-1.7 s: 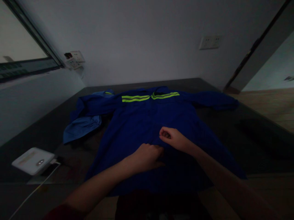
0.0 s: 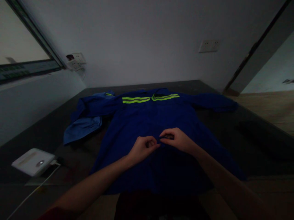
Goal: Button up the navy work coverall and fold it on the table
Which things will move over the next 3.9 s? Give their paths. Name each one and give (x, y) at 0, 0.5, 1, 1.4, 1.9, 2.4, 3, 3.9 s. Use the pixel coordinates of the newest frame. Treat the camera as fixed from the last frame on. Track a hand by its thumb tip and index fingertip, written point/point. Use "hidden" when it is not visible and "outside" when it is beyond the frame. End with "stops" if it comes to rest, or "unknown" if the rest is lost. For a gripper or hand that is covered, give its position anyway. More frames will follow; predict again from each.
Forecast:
left hand: (160, 145)/(156, 148) (160, 144)/(156, 147) (161, 144)/(156, 147) (157, 149)/(156, 149) (153, 147)/(154, 150) (154, 146)/(157, 144) (154, 146)/(155, 148) (156, 148)/(159, 148)
right hand: (160, 141)/(159, 140) (160, 140)/(159, 140) (161, 131)/(160, 140) (159, 146)/(160, 144) (158, 149)/(160, 148) (158, 146)/(160, 146) (156, 143)/(162, 144) (157, 140)/(162, 142)

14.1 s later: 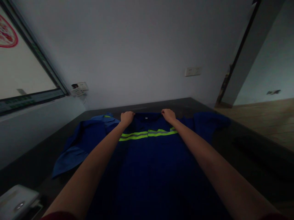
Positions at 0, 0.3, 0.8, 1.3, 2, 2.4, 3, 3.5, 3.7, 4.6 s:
left hand: (134, 114)/(134, 116) (138, 118)/(139, 114) (136, 115)/(136, 115) (136, 115)/(135, 115) (136, 115)/(135, 115) (137, 114)/(136, 115) (138, 113)/(137, 115) (140, 115)/(140, 115) (140, 115)/(140, 115) (156, 126)/(155, 123)
right hand: (162, 114)/(161, 114) (161, 113)/(160, 113) (163, 115)/(162, 115) (161, 118)/(162, 115) (159, 115)/(160, 113) (156, 116)/(159, 112) (155, 112)/(156, 112) stops

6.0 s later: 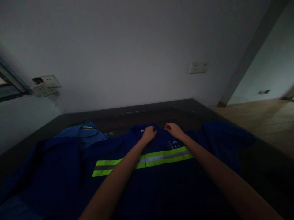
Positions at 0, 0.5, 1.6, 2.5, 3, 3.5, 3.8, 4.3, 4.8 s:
left hand: (157, 131)/(157, 131) (157, 132)/(156, 124) (165, 157)/(163, 145) (131, 126)/(132, 127) (135, 137)/(135, 128) (138, 141)/(137, 132) (138, 141)/(137, 132) (136, 139)/(135, 131) (138, 140)/(134, 131)
right hand: (166, 129)/(165, 129) (159, 125)/(159, 124) (151, 130)/(152, 124) (141, 126)/(139, 122) (135, 126)/(134, 127) (135, 127)/(134, 126) (134, 126)/(134, 124) (154, 131)/(154, 126) (153, 134)/(154, 126)

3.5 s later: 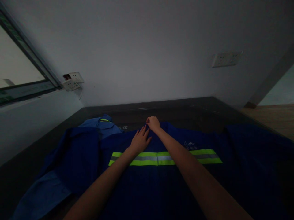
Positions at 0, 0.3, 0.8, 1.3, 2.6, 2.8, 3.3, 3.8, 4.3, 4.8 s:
left hand: (151, 138)/(150, 129) (151, 138)/(150, 129) (149, 136)/(148, 127) (150, 137)/(147, 127) (147, 122)/(145, 120) (147, 122)/(146, 121) (148, 124)/(146, 123) (142, 120)/(142, 121) (148, 136)/(146, 127) (149, 137)/(146, 128)
right hand: (148, 123)/(147, 122) (147, 122)/(147, 121) (168, 130)/(168, 124) (166, 132)/(167, 124) (168, 122)/(164, 120) (168, 123)/(164, 121) (162, 123)/(161, 122) (151, 123)/(149, 121) (147, 125)/(144, 123) (146, 123)/(144, 124)

